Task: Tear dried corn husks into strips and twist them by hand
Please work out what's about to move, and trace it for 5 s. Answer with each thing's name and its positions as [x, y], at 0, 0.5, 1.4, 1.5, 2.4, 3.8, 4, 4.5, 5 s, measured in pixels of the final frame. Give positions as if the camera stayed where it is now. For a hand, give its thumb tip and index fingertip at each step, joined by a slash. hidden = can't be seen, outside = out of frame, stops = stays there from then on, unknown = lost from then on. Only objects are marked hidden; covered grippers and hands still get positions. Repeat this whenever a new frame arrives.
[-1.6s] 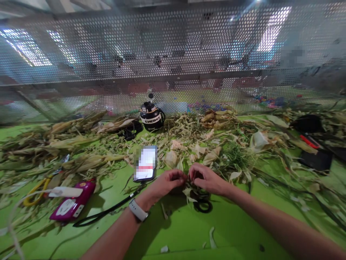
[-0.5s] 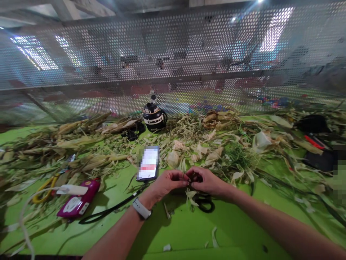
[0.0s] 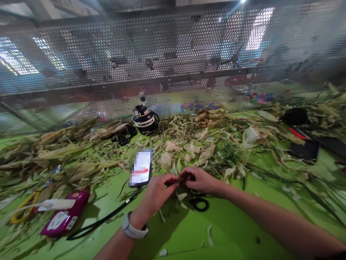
twisted pale corn husk strips: [180, 187] [179, 186] [182, 184] [181, 185] [180, 183] [181, 184] [181, 185] [180, 174] [181, 185]
left hand: [178, 185]/[181, 182] [175, 184]/[181, 180] [178, 183]/[182, 181] [178, 182]/[180, 182] [179, 179]/[178, 182] [178, 178]/[176, 183] [178, 179]/[176, 182] [172, 169]/[171, 172] [179, 174]/[177, 181]
right hand: [187, 185]/[180, 181] [187, 184]/[180, 180] [186, 183]/[181, 180] [185, 183]/[181, 181] [183, 179]/[183, 176] [183, 176]/[182, 175] [185, 173]/[184, 176] [188, 164]/[193, 167] [181, 174]/[189, 177]

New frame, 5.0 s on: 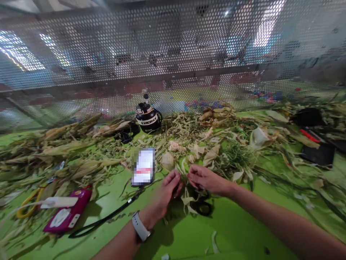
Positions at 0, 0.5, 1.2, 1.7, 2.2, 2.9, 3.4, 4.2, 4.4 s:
twisted pale corn husk strips: [185, 187] [185, 188] [183, 187] [182, 187] [181, 185] [185, 193] [186, 191] [176, 174] [178, 183]
left hand: [182, 175]/[180, 183] [182, 176]/[178, 182] [180, 175]/[178, 174] [179, 185]/[180, 184] [181, 178]/[184, 178] [192, 190]/[189, 192] [187, 185]/[183, 187] [167, 169]/[165, 168] [168, 173]/[166, 172]
right hand: [185, 176]/[192, 179] [186, 178]/[193, 182] [187, 175]/[192, 178] [188, 176]/[192, 181] [184, 198]/[188, 200] [183, 180]/[186, 183] [186, 174]/[187, 178] [197, 184]/[207, 190] [195, 184]/[204, 191]

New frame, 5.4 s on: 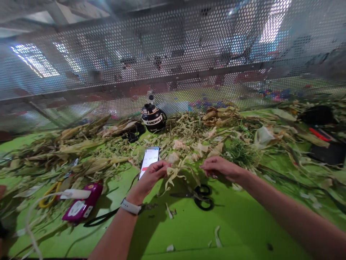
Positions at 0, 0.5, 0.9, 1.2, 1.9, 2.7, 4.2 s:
twisted pale corn husk strips: [181, 173] [186, 182] [185, 186] [190, 183] [183, 181] [182, 181] [180, 182]
black-handled scissors: [197, 196] [197, 196] [197, 196] [197, 196] [202, 198] [235, 194] [207, 188]
left hand: [173, 168]/[169, 173] [181, 169]/[177, 176] [185, 172]/[179, 181] [195, 185]/[193, 180] [182, 169]/[183, 173] [181, 168]/[183, 171] [182, 170]/[185, 170]
right hand: [201, 168]/[207, 174] [200, 159]/[206, 169] [194, 164]/[203, 174] [196, 166]/[200, 176] [208, 196]/[209, 196] [256, 201]/[254, 199] [215, 195]/[217, 190]

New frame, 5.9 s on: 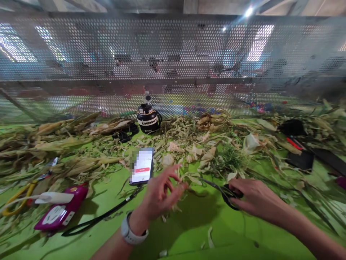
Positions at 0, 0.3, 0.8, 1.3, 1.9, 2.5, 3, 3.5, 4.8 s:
twisted pale corn husk strips: [184, 183] [183, 179] [183, 175] [182, 173] [179, 183] [181, 179] [172, 176] [175, 172] [177, 174]
black-handled scissors: [223, 191] [222, 192] [225, 197] [230, 205] stops
left hand: [184, 185]/[181, 166] [182, 184]/[175, 189] [179, 179]/[184, 174] [170, 164]/[175, 166] [178, 174]/[177, 174] [180, 174]/[178, 180] [167, 167]/[163, 174] [171, 168]/[172, 165] [177, 172]/[181, 174]
right hand: [231, 195]/[232, 194] [235, 196]/[233, 193] [188, 179]/[182, 174] [184, 169]/[185, 174] [183, 179]/[184, 182] [182, 176]/[185, 181] [184, 174]/[187, 183] [183, 174]/[182, 171] [181, 182]/[177, 183]

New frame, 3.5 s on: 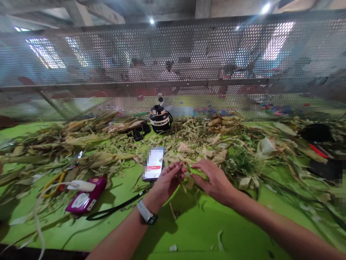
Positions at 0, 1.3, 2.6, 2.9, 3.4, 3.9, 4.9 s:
twisted pale corn husk strips: [186, 172] [188, 174] [190, 175] [190, 176] [188, 174] [193, 172] [191, 168]
left hand: [182, 167]/[183, 165] [188, 172]/[192, 174] [189, 175]/[193, 170] [191, 175]/[194, 169] [187, 169]/[188, 170] [186, 171]/[190, 168] [191, 179]/[197, 174]
right hand: [194, 174]/[192, 171] [191, 182]/[187, 183] [193, 173]/[195, 179] [193, 174]/[194, 180] [190, 179]/[193, 182] [207, 186]/[208, 190] [191, 199]/[193, 204]

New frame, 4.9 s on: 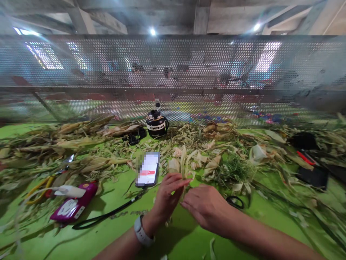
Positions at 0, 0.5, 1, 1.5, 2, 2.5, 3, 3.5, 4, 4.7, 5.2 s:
twisted pale corn husk strips: [184, 173] [184, 182] [183, 182] [183, 184] [184, 182] [181, 181] [181, 179] [182, 178] [181, 179] [178, 178] [184, 181]
left hand: [184, 185]/[191, 180] [184, 185]/[190, 177] [181, 184]/[186, 181] [186, 180]/[185, 194] [185, 180]/[186, 189] [181, 175]/[180, 179] [182, 176]/[183, 176] [184, 176]/[180, 187] [180, 174]/[180, 183] [183, 177]/[184, 184] [184, 180]/[184, 186]
right hand: [184, 204]/[186, 210] [194, 183]/[187, 175] [191, 182]/[188, 184] [190, 186]/[189, 189] [190, 181]/[190, 184] [189, 188]/[185, 188] [182, 196]/[182, 189] [185, 192]/[189, 196] [186, 197]/[184, 192] [191, 190]/[185, 190] [186, 181]/[188, 184]

